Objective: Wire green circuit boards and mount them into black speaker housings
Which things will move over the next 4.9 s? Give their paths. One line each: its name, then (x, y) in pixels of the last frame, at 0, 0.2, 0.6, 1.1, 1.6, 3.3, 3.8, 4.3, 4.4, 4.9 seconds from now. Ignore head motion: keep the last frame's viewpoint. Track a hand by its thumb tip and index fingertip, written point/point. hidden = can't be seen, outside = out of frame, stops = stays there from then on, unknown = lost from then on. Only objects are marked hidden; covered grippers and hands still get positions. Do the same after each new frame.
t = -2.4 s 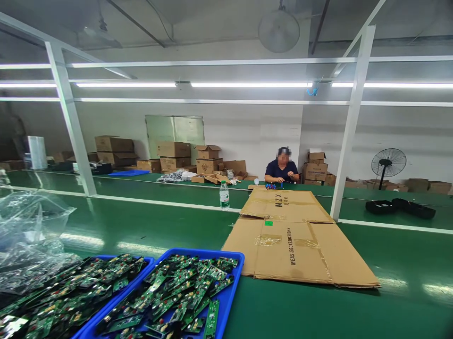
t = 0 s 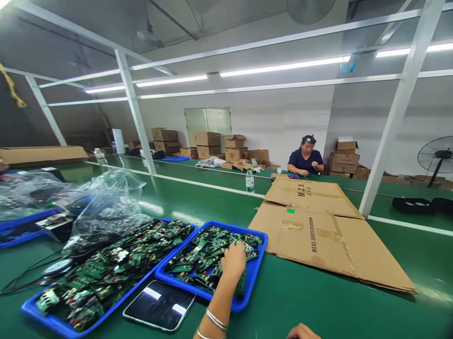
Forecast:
green circuit board: hidden hidden (247, 242) (305, 268) (320, 287) hidden (176, 224) (267, 250) (271, 253) (279, 253)
left hand: (249, 251)/(244, 246) (242, 254)/(233, 253) (254, 242)/(251, 239) (305, 266)/(304, 255) (336, 301)/(312, 266) unknown

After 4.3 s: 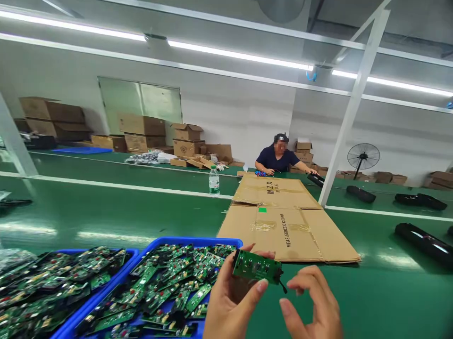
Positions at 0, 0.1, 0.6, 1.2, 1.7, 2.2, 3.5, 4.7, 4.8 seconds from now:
green circuit board: (258, 267) (262, 269) (269, 266) (279, 286) (279, 287) (271, 279) (190, 248) (226, 259) (228, 259)
green circuit board: (215, 303) (215, 303) (215, 303) (215, 303) (215, 303) hidden (217, 300) (244, 274) (245, 275)
left hand: (267, 272)/(247, 249) (271, 276)/(249, 251) (275, 264)/(271, 251) (280, 277)/(279, 264) (283, 283)/(288, 274) (283, 291)/(276, 265) (190, 261)/(199, 250) (247, 266)/(242, 260) (248, 263)/(242, 260)
right hand: (287, 293)/(287, 295) (291, 289)/(290, 300) (297, 280)/(296, 292) (294, 296)/(291, 312) (298, 291)/(294, 303) (299, 286)/(292, 294) (221, 315)/(217, 316) (260, 294)/(257, 290) (260, 294)/(256, 294)

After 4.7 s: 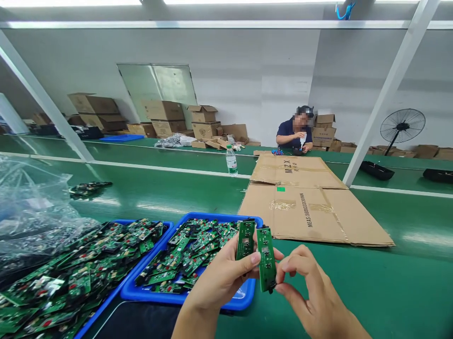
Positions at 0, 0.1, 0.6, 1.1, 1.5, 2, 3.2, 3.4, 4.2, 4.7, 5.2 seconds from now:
green circuit board: (246, 241) (248, 242) (248, 236) (251, 237) (262, 241) (257, 241) (225, 224) (256, 239) (279, 250) (278, 251) (211, 237)
green circuit board: (266, 259) (267, 260) (270, 251) (272, 254) (276, 262) (271, 263) (243, 268) stops
black speaker housing: hidden hidden hidden hidden hidden hidden hidden hidden (292, 156) (292, 156) (302, 184)
left hand: (269, 252)/(263, 242) (270, 249)/(263, 242) (269, 240)/(261, 239) (271, 242)/(263, 238) (279, 247)/(272, 245) (275, 247)/(269, 246) (239, 223)/(236, 229) (266, 241)/(263, 247) (264, 248)/(273, 239) (275, 244)/(265, 231) (212, 226)/(215, 211)
right hand: (285, 281)/(282, 280) (285, 281)/(281, 284) (294, 272)/(286, 283) (290, 270)/(287, 281) (295, 286)/(275, 295) (288, 269)/(283, 270) (279, 261)/(274, 252) (279, 257)/(276, 237) (292, 247)/(296, 259) (281, 260)/(296, 270) (285, 205)/(286, 205)

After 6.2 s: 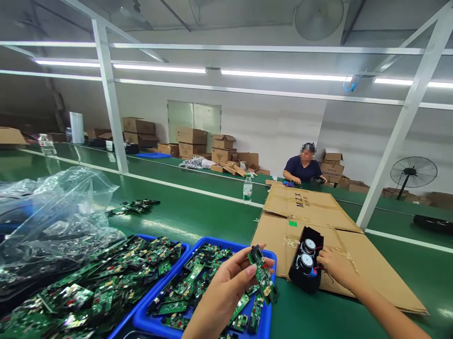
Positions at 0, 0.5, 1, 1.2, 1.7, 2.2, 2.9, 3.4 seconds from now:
green circuit board: (262, 273) (289, 284) (327, 302) (343, 316) (356, 335) outside outside (359, 331)
black speaker housing: (307, 258) (331, 297) outside outside outside stops
left hand: (261, 263)/(260, 247) (294, 279)/(285, 259) (333, 304)/(310, 280) (351, 323)/(324, 294) outside/(343, 316) outside/(345, 325) outside/(360, 327) outside/(343, 307)

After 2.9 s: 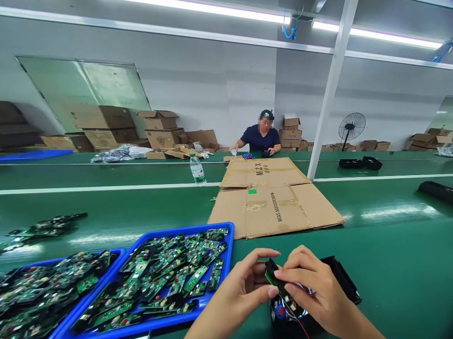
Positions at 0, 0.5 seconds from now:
green circuit board: (277, 281) (278, 261)
left hand: (285, 287)/(279, 258) (276, 267)/(267, 249)
right hand: (287, 291)/(274, 281) (283, 272)/(280, 249)

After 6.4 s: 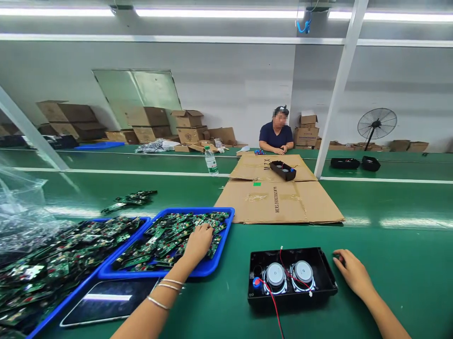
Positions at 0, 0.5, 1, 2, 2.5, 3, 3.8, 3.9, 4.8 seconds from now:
green circuit board: hidden (216, 237) (221, 306) (232, 321) (247, 300) (241, 311) (270, 266) (271, 265) (274, 265)
left hand: (215, 235)/(213, 231) (210, 239)/(209, 241) (214, 311)/(208, 289) (234, 297)/(239, 284) (229, 279)/(240, 272) (246, 296)/(243, 284) (272, 261)/(267, 257) (272, 262)/(266, 255) (276, 265)/(273, 254)
right hand: (336, 258)/(333, 256) (332, 260)/(325, 255) (262, 304)/(252, 310) (244, 307)/(234, 306) (248, 285)/(248, 298) (281, 260)/(273, 262) (285, 265)/(278, 270) (286, 268)/(277, 272) (284, 267)/(286, 280)

